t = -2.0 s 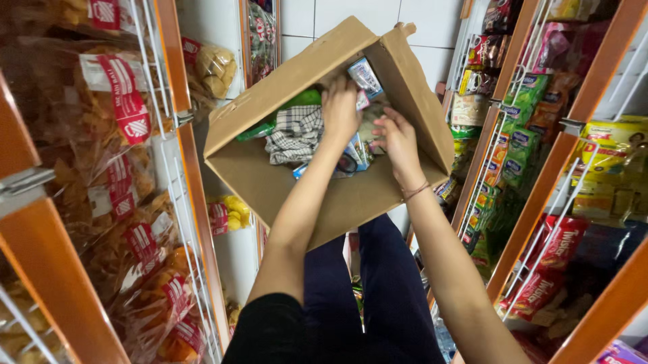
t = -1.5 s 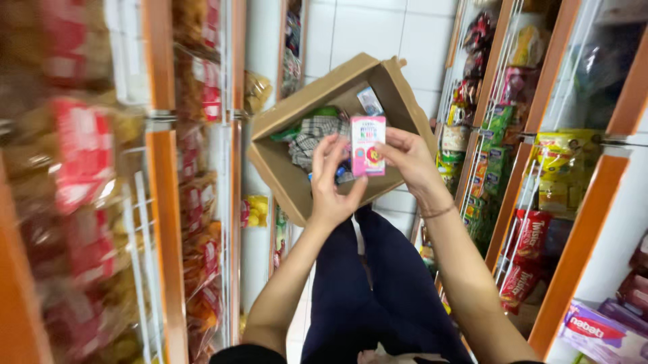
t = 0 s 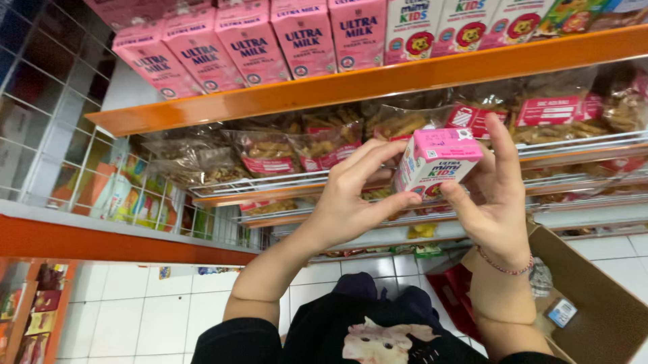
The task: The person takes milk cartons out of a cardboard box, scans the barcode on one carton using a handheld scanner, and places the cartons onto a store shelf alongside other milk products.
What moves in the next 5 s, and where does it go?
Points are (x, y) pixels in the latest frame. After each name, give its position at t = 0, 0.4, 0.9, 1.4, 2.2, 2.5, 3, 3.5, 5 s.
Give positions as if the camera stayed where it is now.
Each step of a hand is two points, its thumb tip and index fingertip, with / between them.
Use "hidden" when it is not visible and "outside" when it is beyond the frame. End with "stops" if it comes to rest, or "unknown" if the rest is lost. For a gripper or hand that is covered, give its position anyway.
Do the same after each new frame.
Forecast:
pink Ultra Mimi Kids milk carton: (435, 165) (441, 129) (559, 45) (516, 19) outside outside outside outside hidden
left hand: (415, 203)/(411, 146) (420, 164)/(413, 105) (481, 40)/outside (430, 28)/outside (454, 56)/outside (454, 48)/outside (453, 33)/outside (447, 43)/outside (586, 285)/(609, 276)
right hand: (443, 184)/(490, 117) (430, 162)/(463, 109) (525, 75)/(605, 21) (489, 53)/outside (479, 52)/outside (493, 48)/outside (554, 16)/outside (513, 7)/outside outside

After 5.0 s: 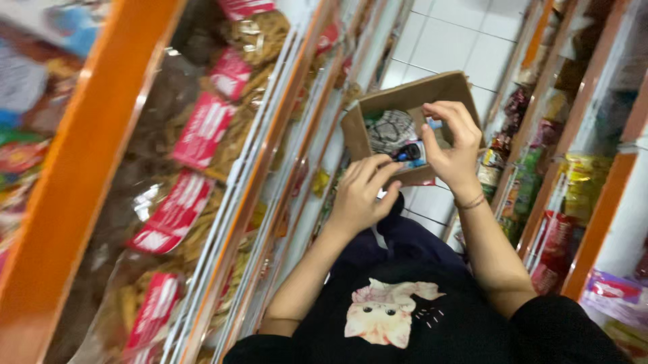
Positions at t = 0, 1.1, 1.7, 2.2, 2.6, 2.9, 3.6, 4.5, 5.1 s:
blue Ultra Mimi Kids milk carton: hidden hidden (428, 136) (469, 145) (492, 146) (494, 139) (524, 92) (538, 71) (476, 76)
olive green cloth: hidden (443, 130) (443, 130) (443, 130) (449, 135) (500, 90) (571, 22) (513, 97) (520, 34)
left hand: (397, 185)/(398, 166) (419, 150)/(415, 149) (432, 143)/(425, 130) (434, 141)/(433, 127) (441, 145)/(438, 135) (470, 129)/(483, 100) (534, 111)/(543, 63) (476, 151)/(490, 123) (498, 97)/(460, 59)
right hand: (426, 125)/(428, 108) (445, 136)/(445, 130) (443, 138)/(449, 120) (471, 142)/(466, 134) (507, 140)/(484, 133) (508, 135)/(489, 127) (528, 91)/(495, 77) (553, 74)/(532, 62) (492, 105)/(470, 89)

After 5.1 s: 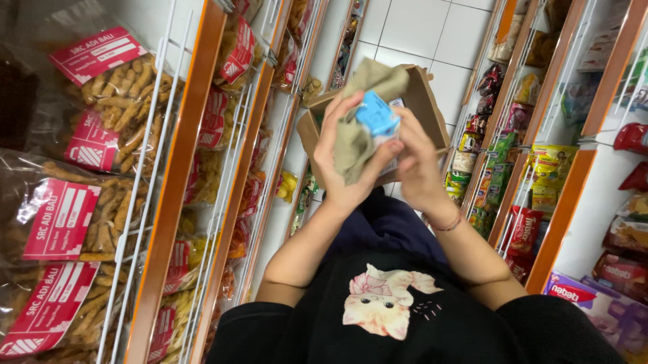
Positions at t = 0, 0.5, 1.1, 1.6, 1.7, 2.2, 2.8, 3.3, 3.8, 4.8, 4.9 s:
blue Ultra Mimi Kids milk carton: (378, 119) (438, 118) (431, 111) (449, 119) (457, 113) (444, 110) (427, 152) (423, 157) (410, 131) (429, 116) (433, 115)
olive green cloth: (359, 121) (391, 177) (423, 167) (375, 156) (374, 144) (401, 135) (402, 134) stops
checkered cloth: (353, 133) (353, 133) (353, 133) (353, 133) (353, 133) (353, 133) (353, 133) (349, 136) (387, 102) (386, 132) (394, 138)
left hand: (394, 148)/(360, 100) (407, 191)/(399, 161) (433, 185)/(430, 152) (374, 165)/(381, 136) (371, 169)/(372, 136) (403, 168)/(406, 139) (404, 143)/(393, 135) (364, 137)/(372, 125) (391, 136)/(380, 92) (418, 172)/(385, 120) (414, 164)/(392, 124)
right hand: (394, 152)/(381, 126) (463, 114)/(433, 66) (461, 116)/(406, 104) (405, 133)/(466, 96) (410, 123)/(479, 99) (423, 129)/(457, 96) (443, 149)/(430, 140) (427, 151)/(416, 145) (419, 127)/(410, 112) (467, 122)/(417, 98) (434, 112)/(423, 85)

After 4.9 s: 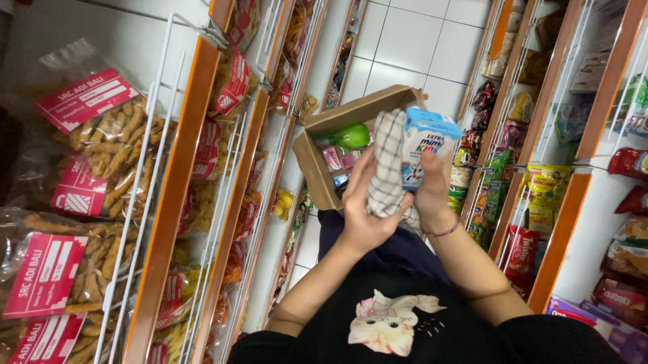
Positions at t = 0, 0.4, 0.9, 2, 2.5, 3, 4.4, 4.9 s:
blue Ultra Mimi Kids milk carton: (427, 148) (411, 132) (443, 140) (432, 150) (426, 154) (430, 132) (431, 147) (408, 124)
checkered cloth: (389, 170) (418, 190) (403, 191) (352, 148) (344, 144) stops
black handheld barcode scanner: (359, 175) (359, 175) (359, 175) (359, 175) (365, 179) (377, 153) (370, 144) (356, 163)
left hand: (409, 196)/(387, 156) (407, 228)/(420, 187) (413, 213)/(395, 164) (361, 153)/(368, 138) (359, 175)/(357, 172) (383, 176)/(379, 154) (379, 153)/(379, 140) (392, 162)/(381, 121)
right hand: (429, 147)/(417, 116) (410, 170)/(402, 127) (474, 158)/(414, 123) (420, 151)/(435, 135) (416, 154)/(429, 142) (427, 130)/(428, 121) (439, 144)/(429, 132) (408, 145)/(412, 113)

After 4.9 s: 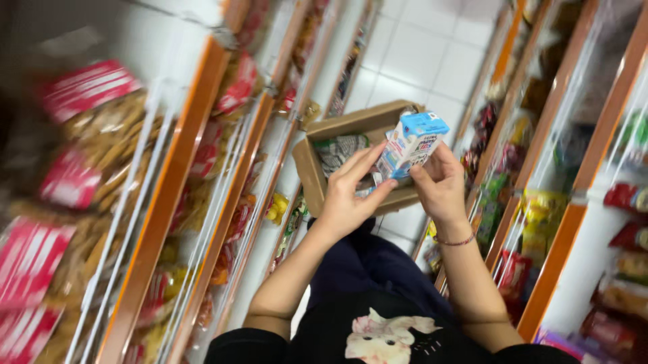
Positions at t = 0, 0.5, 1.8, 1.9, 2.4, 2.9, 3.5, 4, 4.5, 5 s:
blue Ultra Mimi Kids milk carton: (412, 145) (298, 169) outside outside outside outside outside outside outside outside
left hand: (393, 182)/(385, 140) (272, 286)/(213, 247) unknown
right hand: (410, 165)/(416, 134) (303, 230)/(290, 160) outside outside outside outside unknown

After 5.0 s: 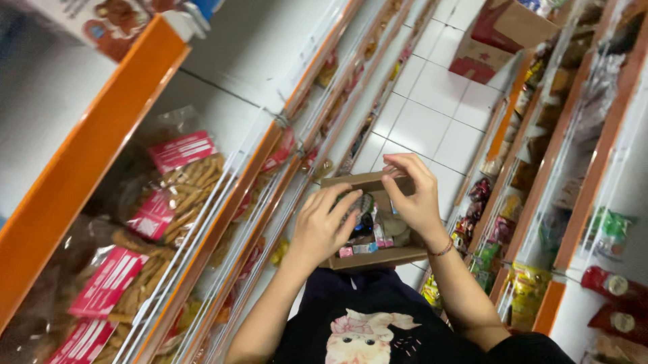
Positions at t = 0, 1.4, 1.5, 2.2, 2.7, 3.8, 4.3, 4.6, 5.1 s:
blue Ultra Mimi Kids milk carton: hidden (397, 206) (397, 206) (398, 203) (407, 198) (82, 249) outside outside outside
left hand: (356, 215)/(358, 193) (397, 217)/(390, 191) (397, 217)/(389, 193) (400, 209)/(391, 190) (407, 206)/(395, 172) outside outside outside outside
right hand: (386, 176)/(386, 158) (404, 224)/(406, 216) (404, 223)/(407, 216) (406, 216)/(408, 209) (413, 209)/(411, 185) (128, 270)/(76, 202) outside outside outside

